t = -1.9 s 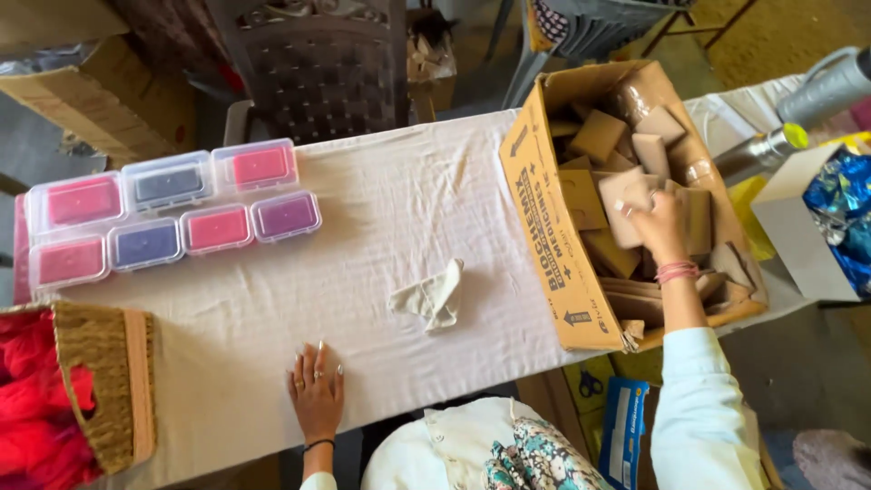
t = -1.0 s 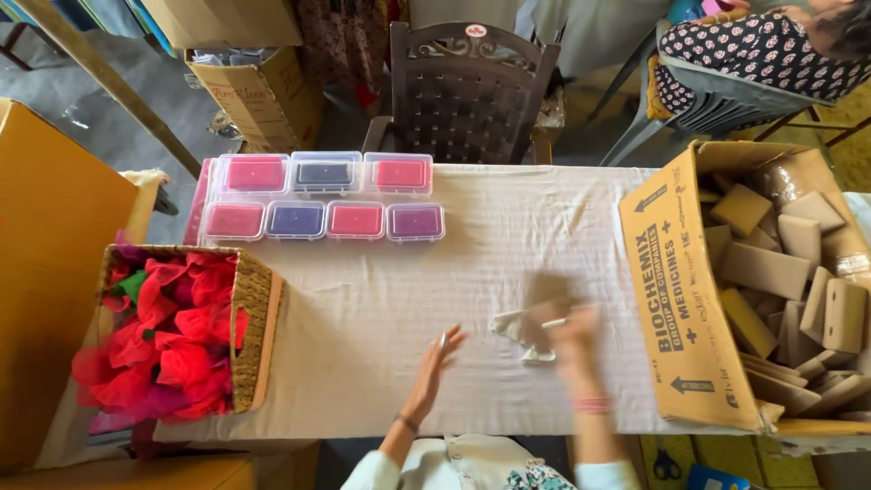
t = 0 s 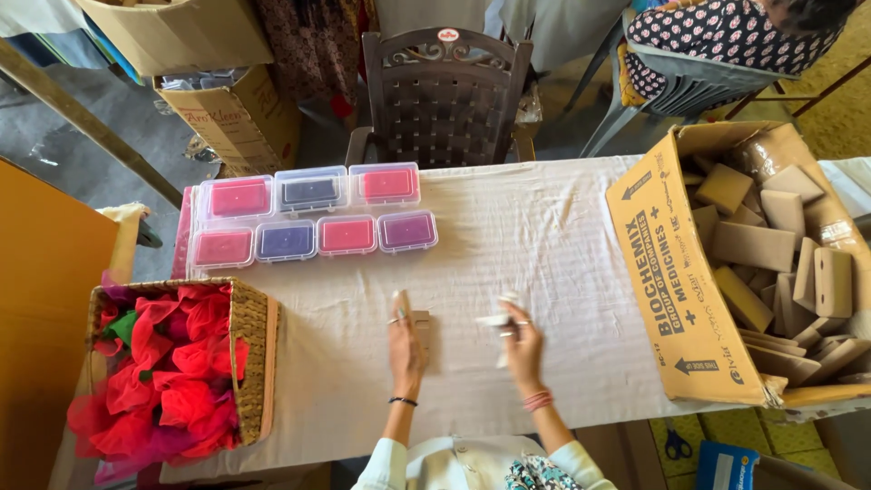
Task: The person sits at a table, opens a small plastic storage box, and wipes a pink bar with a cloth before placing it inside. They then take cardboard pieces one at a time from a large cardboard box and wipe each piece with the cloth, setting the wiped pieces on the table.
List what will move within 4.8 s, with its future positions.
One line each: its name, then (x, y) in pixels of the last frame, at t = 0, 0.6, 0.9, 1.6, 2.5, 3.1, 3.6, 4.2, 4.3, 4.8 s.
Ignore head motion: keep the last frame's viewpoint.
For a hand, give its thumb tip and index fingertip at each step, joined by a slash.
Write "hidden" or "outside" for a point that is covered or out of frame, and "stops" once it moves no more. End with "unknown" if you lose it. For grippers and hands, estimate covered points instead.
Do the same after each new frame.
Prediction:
white wiping cloth: (505, 323) (436, 343) (435, 331) (453, 297) (442, 306) (440, 309) (446, 309) (430, 334) (440, 329) (454, 319)
brown slotted cardboard piece: (403, 313) (447, 320) (442, 316) (452, 311) (448, 341) (445, 343) (459, 346) (443, 343) (441, 343) (454, 348)
left hand: (402, 313)/(398, 295) (435, 317)/(456, 307) (423, 314)/(452, 307) (453, 326)/(472, 320) (441, 327)/(461, 321) (434, 328)/(457, 320) (440, 325)/(463, 329) (424, 327)/(451, 317) (425, 321)/(446, 311) (437, 321)/(457, 312)
right hand: (507, 325)/(502, 303) (452, 350)/(432, 318) (451, 356)/(435, 326) (453, 328)/(446, 297) (454, 335)/(442, 307) (451, 340)/(443, 316) (455, 309)/(457, 295) (439, 345)/(432, 317) (449, 333)/(445, 306) (461, 311)/(478, 281)

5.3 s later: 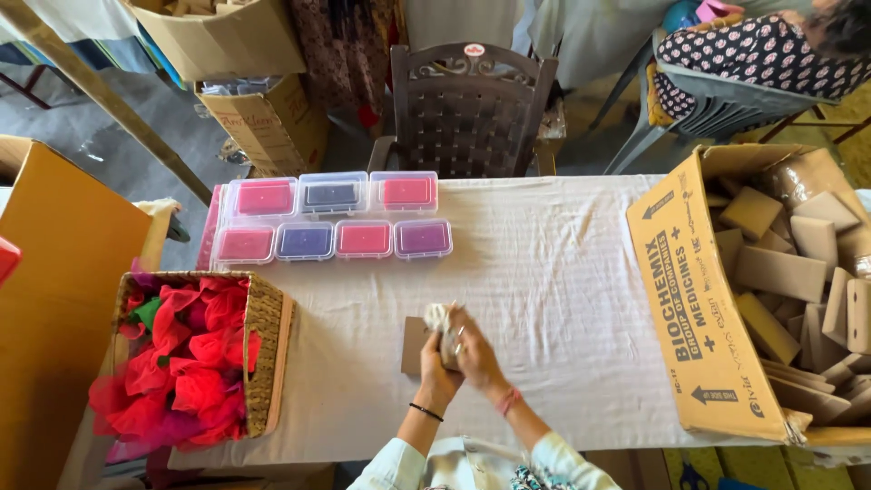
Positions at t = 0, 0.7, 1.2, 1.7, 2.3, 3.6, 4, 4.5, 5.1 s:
white wiping cloth: (442, 324) (437, 318) (449, 313) (441, 312) (452, 326) (443, 334) (464, 340) (455, 314) (449, 330)
brown slotted cardboard piece: (450, 346) (452, 348) (453, 349) (454, 352) (434, 337) (440, 350) (425, 342) (446, 336) (454, 328)
left hand: (437, 329)/(453, 319) (440, 341)/(461, 328) (445, 327)/(464, 320) (444, 327)/(460, 318) (435, 330)/(432, 322) (425, 326)/(451, 320) (403, 327)/(432, 319) (429, 321)/(450, 312) (439, 333)/(455, 327)
right hand: (459, 336)/(450, 305) (451, 339)/(438, 310) (456, 316)/(458, 289) (460, 318)/(459, 293) (462, 360)/(456, 332) (460, 338)/(460, 325) (484, 326)/(481, 323) (465, 332)/(464, 321) (462, 362)/(436, 343)

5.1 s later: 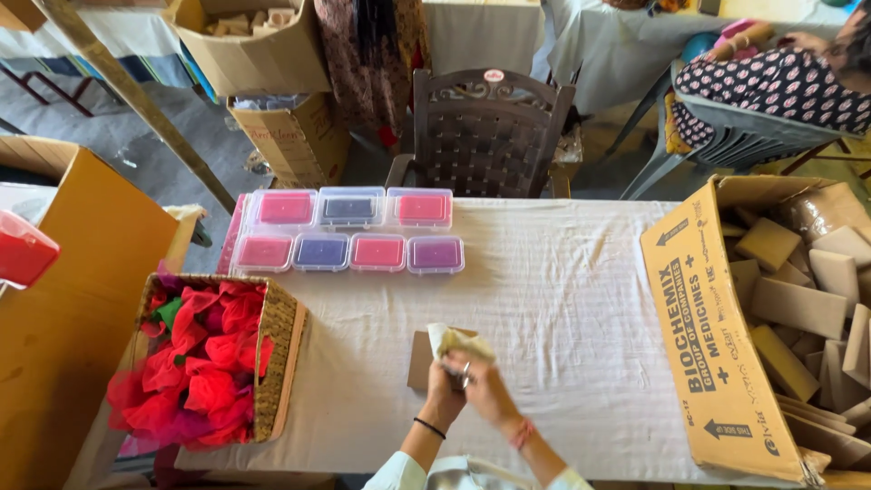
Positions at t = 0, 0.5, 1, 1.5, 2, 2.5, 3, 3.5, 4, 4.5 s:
white wiping cloth: (456, 346) (482, 342) (469, 343) (470, 361) (453, 377) (452, 370) (490, 342) (477, 341) (456, 343) (450, 342)
brown slotted cardboard piece: (461, 344) (466, 362) (459, 353) (461, 345) (455, 349) (449, 352) (467, 354) (472, 364) (450, 345) (446, 344)
left hand: (447, 348)/(463, 343) (454, 343)/(469, 346) (439, 338)/(462, 333) (444, 343)/(470, 340) (433, 345)/(465, 344) (431, 347)/(460, 343) (453, 344)/(449, 331) (464, 344)/(482, 340) (439, 333)/(460, 326) (438, 333)/(459, 329)
right hand: (467, 378)/(443, 358) (479, 342)/(479, 335) (477, 353)/(471, 336) (467, 382)/(448, 356) (458, 389)/(449, 356) (452, 383)/(447, 351) (496, 334)/(487, 338) (484, 350)/(480, 329) (466, 362)/(463, 326) (460, 367)/(454, 334)

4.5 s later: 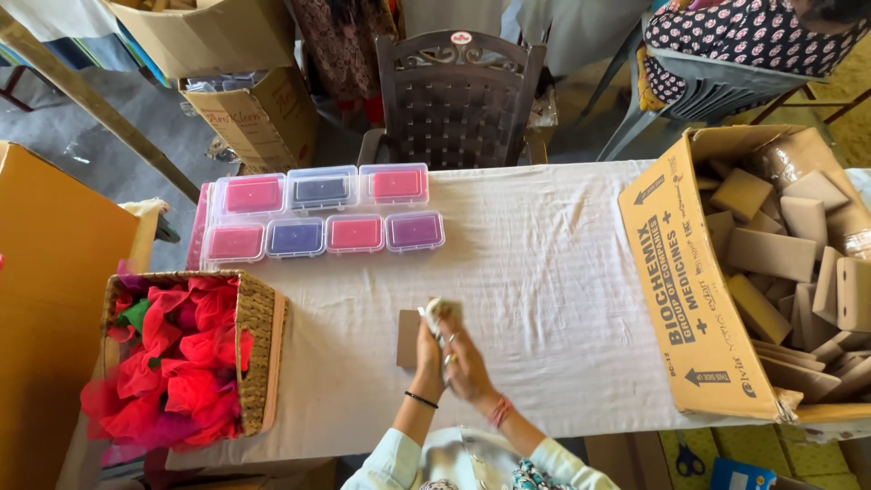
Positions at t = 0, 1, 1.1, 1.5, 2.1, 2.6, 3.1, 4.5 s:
white wiping cloth: (438, 321) (438, 345) (445, 320) (440, 331) (471, 313) (450, 307) (455, 289) (449, 321)
brown slotted cardboard piece: (434, 323) (423, 318) (437, 328) (431, 317) (450, 329) (447, 343) (452, 344) (433, 319)
left hand: (425, 313)/(446, 307) (413, 317)/(415, 300) (431, 320)/(444, 308) (414, 315)/(441, 313) (426, 320)/(436, 314) (437, 328)/(453, 316) (438, 322)/(456, 312) (427, 324)/(437, 314)
right hand: (450, 345)/(441, 313) (445, 345)/(440, 325) (448, 325)/(446, 303) (439, 354)/(436, 323) (470, 318)/(467, 310) (455, 323)/(452, 300) (453, 313)/(453, 291) (451, 338)/(440, 307)

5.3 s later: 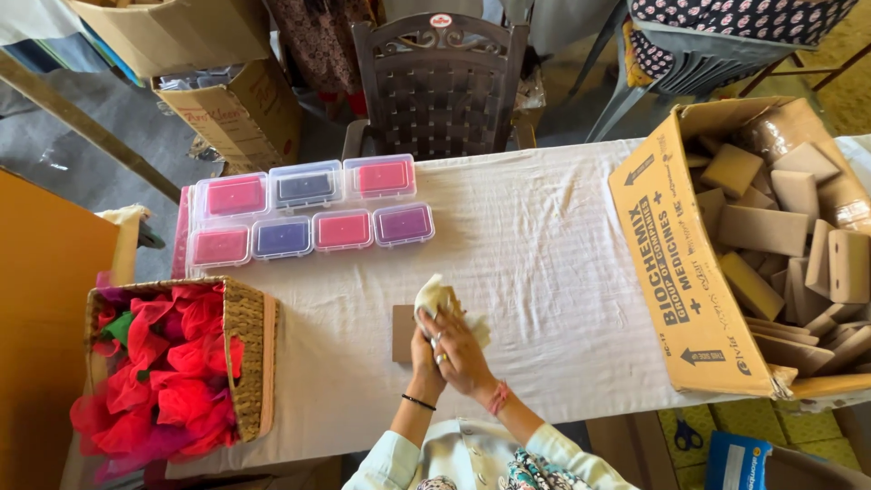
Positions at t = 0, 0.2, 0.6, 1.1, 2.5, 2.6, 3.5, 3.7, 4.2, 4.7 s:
white wiping cloth: (441, 302) (432, 286) (483, 311) (449, 299) (466, 301) (471, 300) (452, 310) (441, 330) (443, 303) (449, 318)
brown slotted cardboard piece: (444, 320) (448, 321) (457, 323) (445, 323) (465, 334) (459, 330) (444, 328) (449, 315) (451, 334) (444, 334)
left hand: (422, 316)/(445, 301) (422, 315)/(444, 305) (436, 315)/(450, 321) (434, 316)/(445, 303) (453, 318)/(459, 300) (448, 317)/(463, 305) (421, 314)/(445, 305) (432, 318)/(453, 312) (432, 315)/(455, 309) (424, 324)/(446, 314)
right hand: (439, 347)/(422, 308) (438, 330)/(420, 295) (484, 290)/(478, 288) (455, 323)/(446, 291) (470, 316)/(465, 290) (469, 321)/(466, 289) (458, 327)/(450, 306) (441, 336)/(451, 333) (452, 316)/(443, 293) (464, 327)/(454, 312)

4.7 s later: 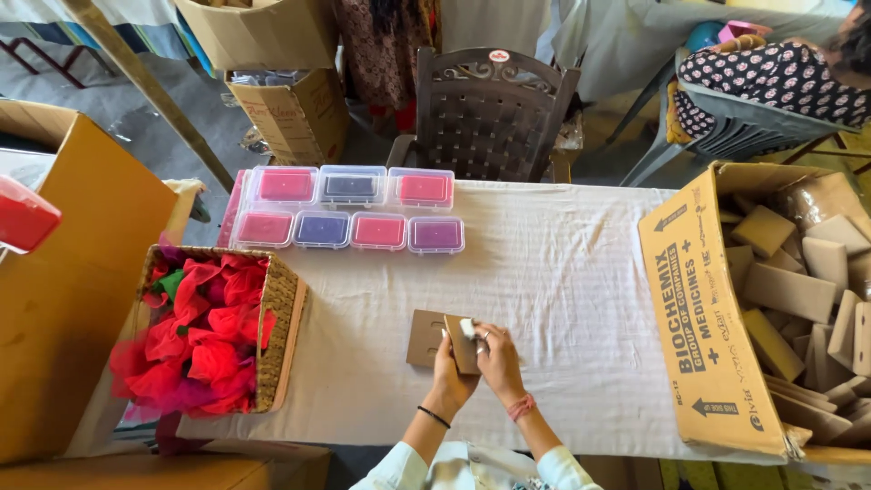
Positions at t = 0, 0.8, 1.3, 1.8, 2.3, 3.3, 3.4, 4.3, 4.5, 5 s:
white wiping cloth: (470, 329) (487, 331) (473, 334) (461, 337) (473, 322) (489, 331) (494, 323) (510, 328) (494, 313) (486, 321)
brown slotted cardboard piece: (461, 346) (477, 353) (462, 339) (465, 320) (480, 322) (483, 314) (487, 329) (488, 333) (491, 343) (480, 331)
left hand: (443, 333)/(465, 326) (461, 340)/(483, 335) (450, 328)/(474, 324) (448, 313)/(473, 310) (464, 320)/(487, 317) (466, 313)/(491, 316) (475, 320)/(497, 317) (474, 321)/(463, 302) (484, 322)/(496, 315) (464, 309)/(488, 302)
right hand: (483, 340)/(476, 324) (497, 344)/(490, 327) (477, 350)/(474, 325) (470, 356)/(460, 332) (481, 344)/(480, 320) (490, 351)/(492, 322) (496, 344)/(502, 314) (509, 329)/(509, 313) (499, 323)/(495, 304) (488, 314)/(479, 287)

